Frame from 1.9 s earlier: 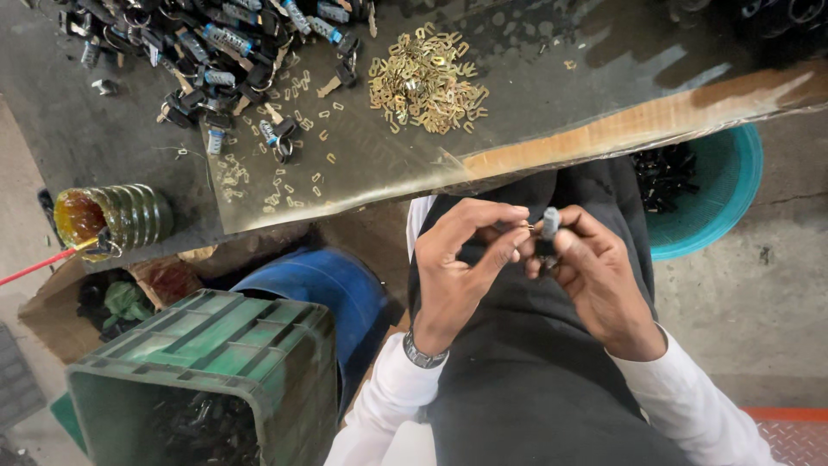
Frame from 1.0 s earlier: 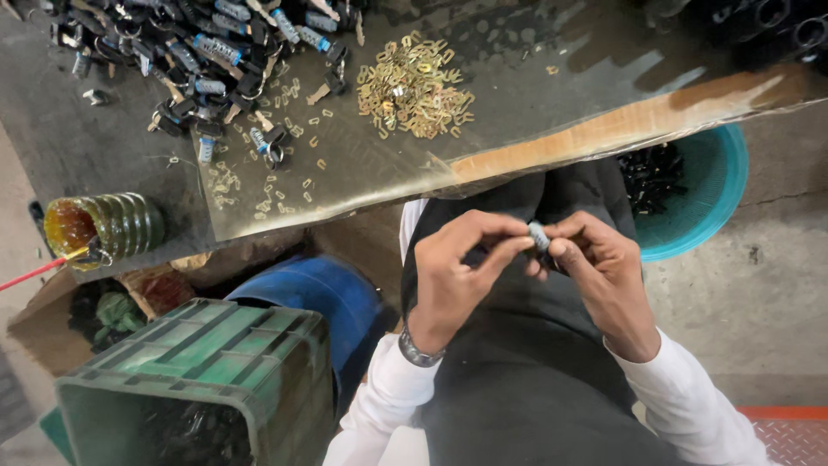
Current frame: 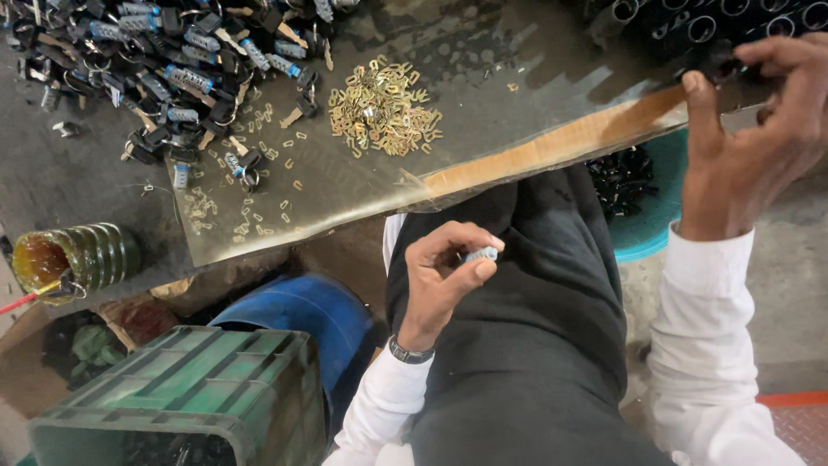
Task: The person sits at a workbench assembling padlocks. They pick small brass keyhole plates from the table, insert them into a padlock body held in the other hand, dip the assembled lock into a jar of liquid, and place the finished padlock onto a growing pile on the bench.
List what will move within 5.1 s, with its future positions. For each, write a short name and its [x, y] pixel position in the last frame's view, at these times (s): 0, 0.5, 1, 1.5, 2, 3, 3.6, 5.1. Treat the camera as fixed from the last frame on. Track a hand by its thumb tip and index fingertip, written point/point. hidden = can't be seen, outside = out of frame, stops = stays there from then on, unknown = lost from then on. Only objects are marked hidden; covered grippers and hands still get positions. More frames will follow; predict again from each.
silver and blue lock cylinder with keys: [480, 256] [501, 228] [533, 251] [536, 261] hidden hidden hidden hidden
black tubular lock housing: [714, 65] [644, 236] [582, 262] [575, 259] [564, 267] hidden hidden hidden
silver and blue lock cylinder with keys: hidden hidden hidden hidden hidden hidden [443, 232] [507, 251]
left hand: [492, 264]/[491, 246] [486, 238]/[507, 208] [518, 266]/[508, 251] [521, 265]/[517, 260] [548, 289]/[563, 268] [296, 134]/[278, 117] [445, 268]/[422, 248] [479, 237]/[475, 223]
right hand: [690, 104]/[740, 74] [655, 249]/[654, 211] [606, 233]/[603, 236] [591, 229]/[593, 241] [568, 242]/[571, 262] [557, 234]/[547, 227] [497, 239]/[449, 254] [514, 261]/[508, 248]

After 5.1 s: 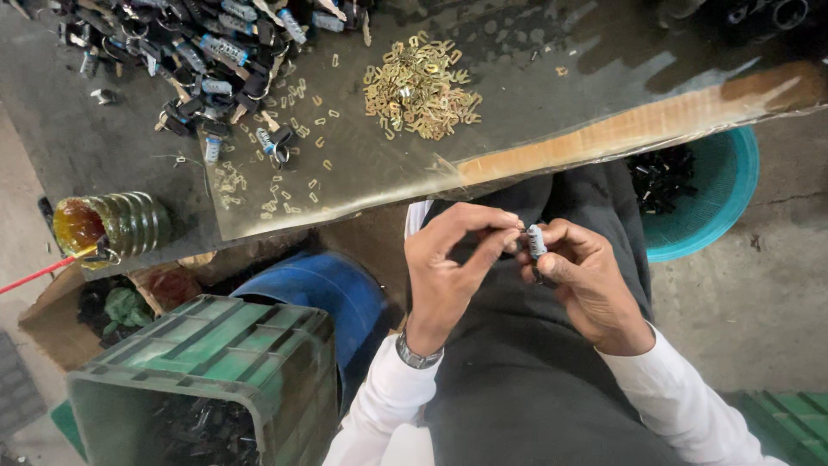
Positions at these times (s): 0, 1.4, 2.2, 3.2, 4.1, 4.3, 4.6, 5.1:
silver and blue lock cylinder with keys: [536, 249] [536, 241] [496, 250] [538, 234] [559, 255] [561, 268] hidden hidden
black tubular lock housing: hidden hidden hidden [681, 236] [604, 257] [589, 267] [618, 272] hidden
left hand: [510, 233]/[508, 218] [520, 247]/[513, 240] [505, 253]/[500, 239] [520, 244]/[545, 212] [544, 258]/[535, 252] [544, 268]/[542, 265] [590, 302]/[604, 276] [391, 183]/[383, 173]
right hand: [543, 260]/[537, 245] [556, 237]/[541, 241] [759, 95]/[808, 66] [701, 262]/[686, 214] [625, 240]/[623, 244] [603, 240]/[604, 253] [637, 236]/[626, 261] [783, 214]/[773, 202]

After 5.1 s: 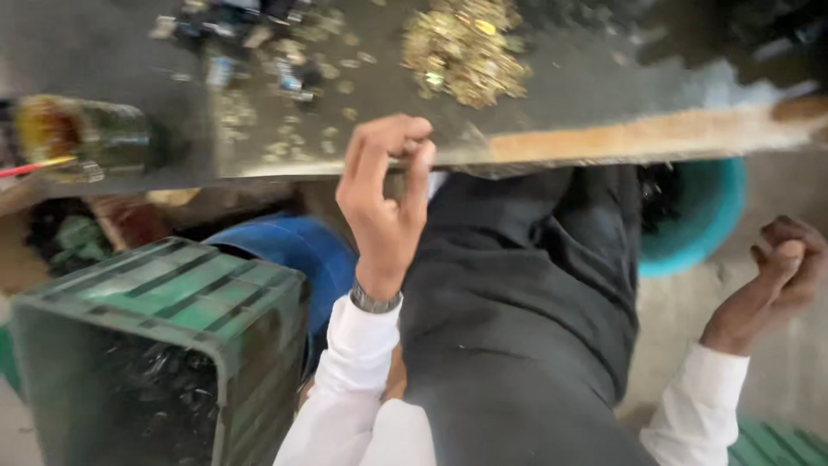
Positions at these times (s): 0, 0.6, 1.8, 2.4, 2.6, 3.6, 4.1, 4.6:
silver and blue lock cylinder with keys: [295, 80] [302, 101] [579, 226] [560, 231] [554, 222] [567, 233] [561, 237] [517, 238]
left hand: [425, 142]/[421, 129] [323, 93]/[305, 76] [457, 176]/[440, 156] [505, 227]/[503, 212] [525, 223]/[526, 207] [545, 224]/[543, 213] [551, 226]/[548, 215] [524, 252]/[523, 229]
right hand: [786, 245]/[777, 232] [529, 258]/[524, 251] [591, 226]/[555, 233] [580, 225]/[546, 246] [568, 229]/[536, 229] [596, 223]/[556, 260] [592, 230]/[546, 263] [664, 192]/[659, 190]

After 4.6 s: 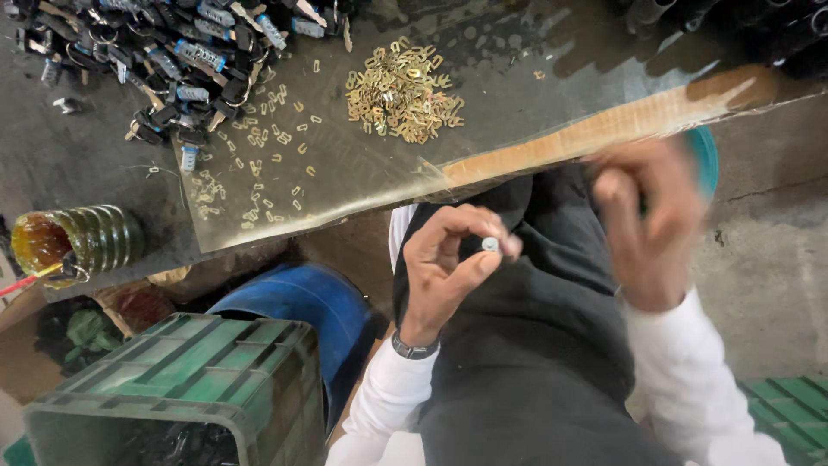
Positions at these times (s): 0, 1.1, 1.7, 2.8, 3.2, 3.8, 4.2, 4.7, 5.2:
silver and blue lock cylinder with keys: [489, 245] [505, 232] [533, 232] hidden hidden hidden hidden hidden hidden
black tubular lock housing: hidden [620, 205] [577, 234] hidden hidden hidden hidden hidden hidden
silver and blue lock cylinder with keys: hidden hidden hidden hidden [328, 144] [534, 225] [626, 225] [614, 193] [660, 158]
left hand: [498, 256]/[492, 235] [488, 231]/[498, 210] [514, 239]/[506, 233] [270, 94]/[218, 65] [319, 158]/[312, 148] [513, 260]/[509, 248] [452, 162]/[445, 120] [505, 129]/[493, 92] [577, 130]/[576, 112]
right hand: [609, 176]/[608, 174] [630, 211]/[618, 194] [598, 218]/[589, 216] [692, 188]/[690, 182] [624, 197]/[620, 200] [538, 227]/[530, 217] [614, 231]/[618, 222] [606, 200]/[612, 191] [668, 155]/[652, 154]

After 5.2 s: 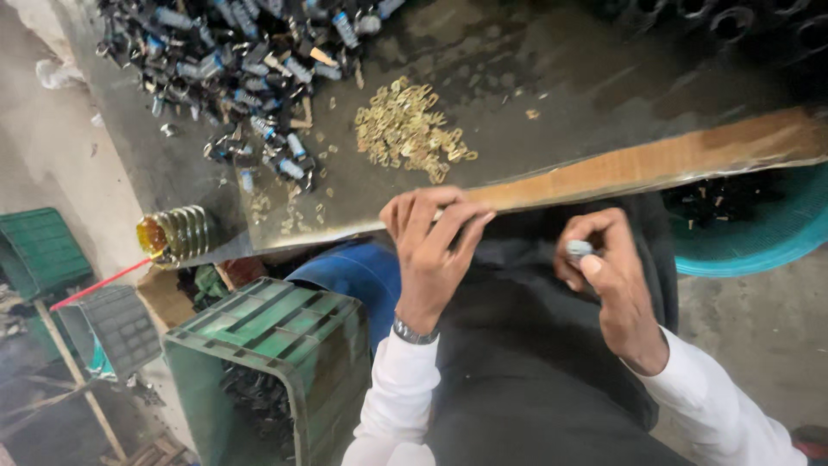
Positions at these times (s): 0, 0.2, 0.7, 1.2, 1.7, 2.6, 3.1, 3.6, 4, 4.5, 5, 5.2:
silver and blue lock cylinder with keys: [578, 250] [555, 221] [459, 244] [403, 242] [310, 276] [352, 268] [375, 252] [415, 262] [426, 256] hidden hidden hidden
black tubular lock housing: hidden hidden hidden hidden hidden [453, 157] [430, 247] [442, 263] [451, 256] [491, 277] hidden hidden
left hand: [491, 217]/[481, 205] [478, 208]/[468, 200] [419, 243]/[410, 232] [353, 234]/[338, 225] [301, 276]/[320, 260] [346, 275]/[364, 260] [356, 260]/[382, 233] [395, 264]/[412, 256] [414, 260]/[417, 252] [465, 288]/[458, 278] [290, 198]/[274, 189] [267, 189]/[231, 176]
right hand: [580, 252]/[578, 242] [572, 225]/[559, 223] [475, 246]/[465, 250] [411, 236]/[407, 247] [392, 274]/[395, 262] [435, 199]/[465, 159] [430, 246]/[452, 232] [449, 241]/[467, 246] [453, 237]/[472, 244] [519, 251]/[523, 272] [658, 233]/[662, 224] [565, 238]/[570, 241]

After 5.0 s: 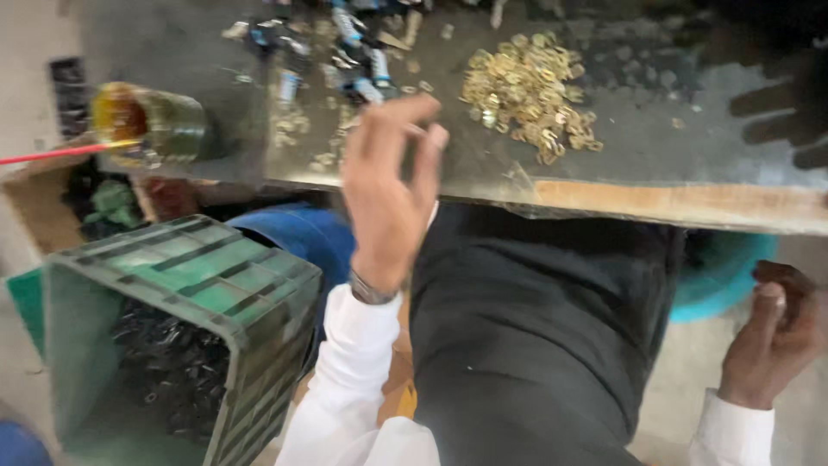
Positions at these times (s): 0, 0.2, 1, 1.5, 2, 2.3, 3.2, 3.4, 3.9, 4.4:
silver and blue lock cylinder with keys: [367, 91] [367, 91] [538, 270] [589, 259] [579, 258] [572, 257] [575, 265] [574, 264] [576, 268] [540, 281]
left hand: [437, 134]/[427, 115] [389, 112]/[355, 76] [535, 213]/[540, 180] [533, 214]/[537, 199] [551, 240]/[549, 221] [549, 246]/[550, 230] [574, 263]/[575, 252] [572, 260]/[575, 250] [572, 268]/[574, 242] [563, 296]/[567, 276]
right hand: [765, 288]/[761, 280] [695, 271]/[686, 275] [526, 270]/[515, 270] [601, 264]/[569, 258] [606, 260]/[570, 266] [607, 257]/[557, 266] [609, 258]/[564, 273] [608, 257]/[565, 276] [610, 262]/[569, 284] outside

